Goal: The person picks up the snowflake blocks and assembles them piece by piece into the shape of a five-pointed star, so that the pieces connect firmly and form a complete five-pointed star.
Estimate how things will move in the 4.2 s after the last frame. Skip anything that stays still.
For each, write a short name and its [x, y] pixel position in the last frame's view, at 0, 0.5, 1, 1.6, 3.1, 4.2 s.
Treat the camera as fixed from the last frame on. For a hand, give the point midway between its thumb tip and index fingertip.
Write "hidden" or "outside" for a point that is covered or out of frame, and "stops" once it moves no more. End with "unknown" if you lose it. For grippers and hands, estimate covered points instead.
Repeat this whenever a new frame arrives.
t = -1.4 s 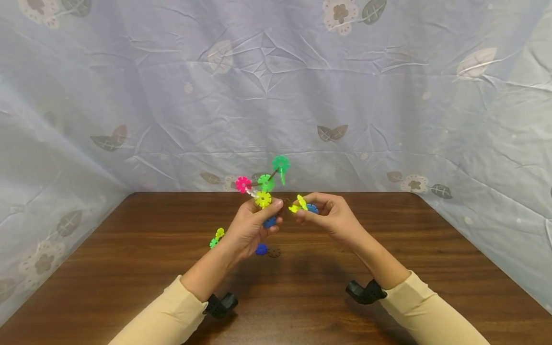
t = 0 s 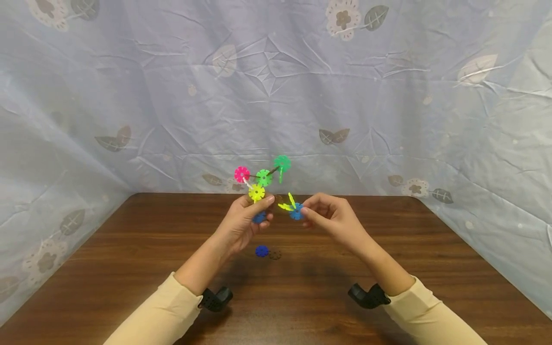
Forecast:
large multicolored snowflake block assembly: [260, 187] [263, 180] [268, 176] [271, 179] [259, 171] [267, 173]
light blue snowflake block with two yellow blocks: [292, 208] [288, 205] [285, 206] [283, 208] [272, 198] [276, 203]
brown snowflake block: [275, 254] [275, 254] [275, 254] [275, 254] [273, 253] [288, 196]
left hand: [270, 198] [266, 190] [281, 199] [282, 205] [271, 192] [277, 195]
right hand: [300, 212] [295, 212] [292, 214] [288, 216] [273, 253] [289, 198]

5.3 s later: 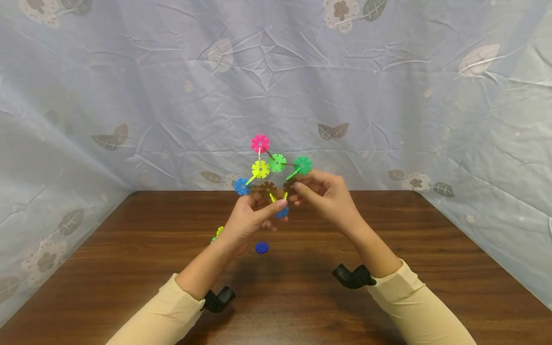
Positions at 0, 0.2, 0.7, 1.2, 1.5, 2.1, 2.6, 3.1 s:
large multicolored snowflake block assembly: [270, 173] [271, 174] [272, 177] [272, 177] [271, 176] [273, 175] [268, 177] [251, 166]
light blue snowflake block with two yellow blocks: [280, 205] [280, 205] [280, 210] [279, 208] [279, 209] [275, 208] [268, 210] [250, 198]
brown snowflake block: [289, 189] [289, 189] [289, 193] [287, 191] [287, 192] [285, 191] [279, 193] [264, 184]
left hand: [283, 199] [283, 199] [284, 201] [284, 201] [283, 202] [281, 198] [275, 195] [258, 181]
right hand: [291, 186] [291, 188] [291, 193] [290, 192] [290, 192] [293, 182] [289, 183] [277, 175]

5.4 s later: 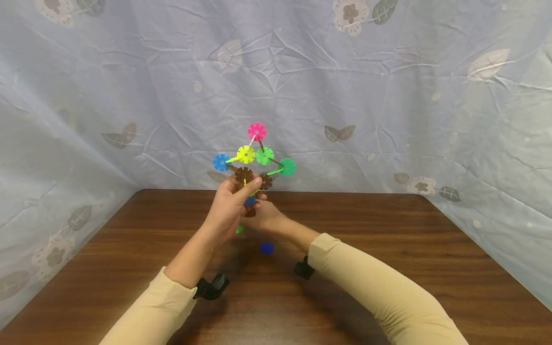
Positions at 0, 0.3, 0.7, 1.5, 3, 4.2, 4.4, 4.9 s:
large multicolored snowflake block assembly: [254, 164] [258, 166] [260, 169] [274, 180] stops
light blue snowflake block with two yellow blocks: [250, 196] [253, 199] [255, 200] [266, 210] [275, 215] stops
brown snowflake block: [265, 181] [268, 185] [269, 186] [282, 197] [289, 200] stops
green, yellow and brown snowflake block cluster: [241, 227] [263, 215] [282, 212] [298, 217] [299, 207] [298, 202] stops
left hand: [259, 180] [262, 182] [264, 184] [276, 196] [284, 199] stops
right hand: [244, 214] [262, 210] [282, 208] [293, 214] [294, 204] [294, 197] stops

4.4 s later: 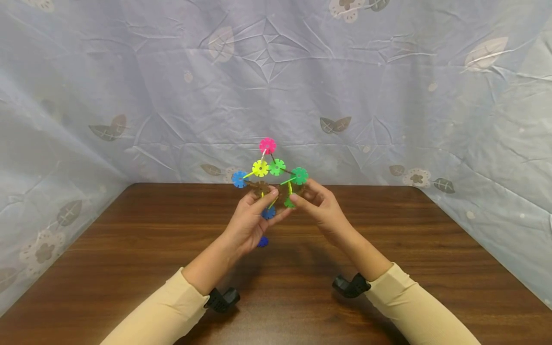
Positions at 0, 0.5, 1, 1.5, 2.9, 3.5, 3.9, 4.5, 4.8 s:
green, yellow and brown snowflake block cluster: [291, 196] [290, 196] [291, 196] [304, 192] stops
right hand: [288, 189] [288, 189] [288, 189] [298, 194] [298, 200] [297, 201] stops

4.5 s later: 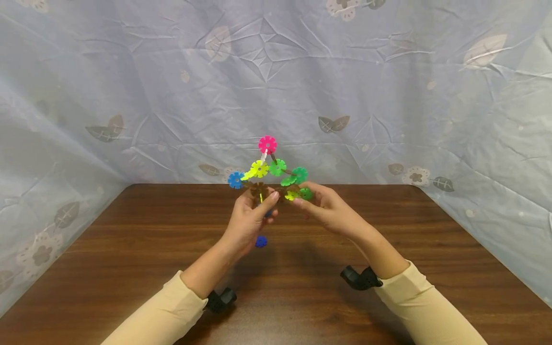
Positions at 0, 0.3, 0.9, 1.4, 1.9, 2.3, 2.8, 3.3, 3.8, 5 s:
large multicolored snowflake block assembly: [267, 176] [268, 176] [268, 176] [265, 176] [264, 173] [261, 169] [258, 168] [259, 166] [264, 161] [256, 161]
light blue snowflake block with two yellow blocks: [267, 210] [266, 210] [266, 211] [264, 208] [264, 206] [258, 202] [255, 199] [252, 196] [245, 184] [232, 179]
brown snowflake block: [280, 193] [281, 193] [280, 193] [278, 190] [278, 188] [273, 185] [270, 183] [267, 184] [267, 179] [254, 178]
green, yellow and brown snowflake block cluster: [299, 194] [299, 195] [299, 195] [297, 192] [296, 192] [292, 189] [289, 188] [285, 192] [284, 189] [269, 190]
left hand: [275, 193] [275, 193] [276, 194] [274, 191] [273, 190] [269, 186] [266, 184] [262, 179] [267, 181] [273, 189]
right hand: [290, 199] [291, 202] [289, 200] [286, 193] [284, 190] [292, 184] [296, 194] [290, 198] [287, 197] [274, 211]

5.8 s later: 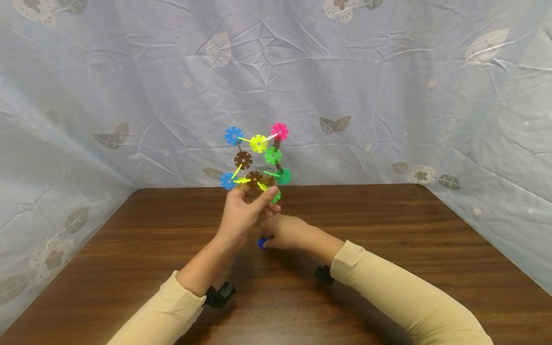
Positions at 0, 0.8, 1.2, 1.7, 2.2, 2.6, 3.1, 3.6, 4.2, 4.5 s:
large multicolored snowflake block assembly: [257, 162] [262, 163] [264, 164] [265, 160] [265, 161] [267, 162] stops
light blue snowflake block with two yellow blocks: [233, 178] [237, 179] [239, 179] [238, 178] [239, 179] [240, 179] stops
brown snowflake block: [254, 179] [258, 180] [261, 181] [260, 180] [260, 180] [262, 181] [263, 182] stops
dark blue snowflake block: [262, 242] [273, 233] [281, 216] [288, 189] [287, 184] stops
right hand: [263, 243] [271, 232] [280, 214] [286, 186] [285, 181] [289, 180] [290, 179] [292, 180] stops

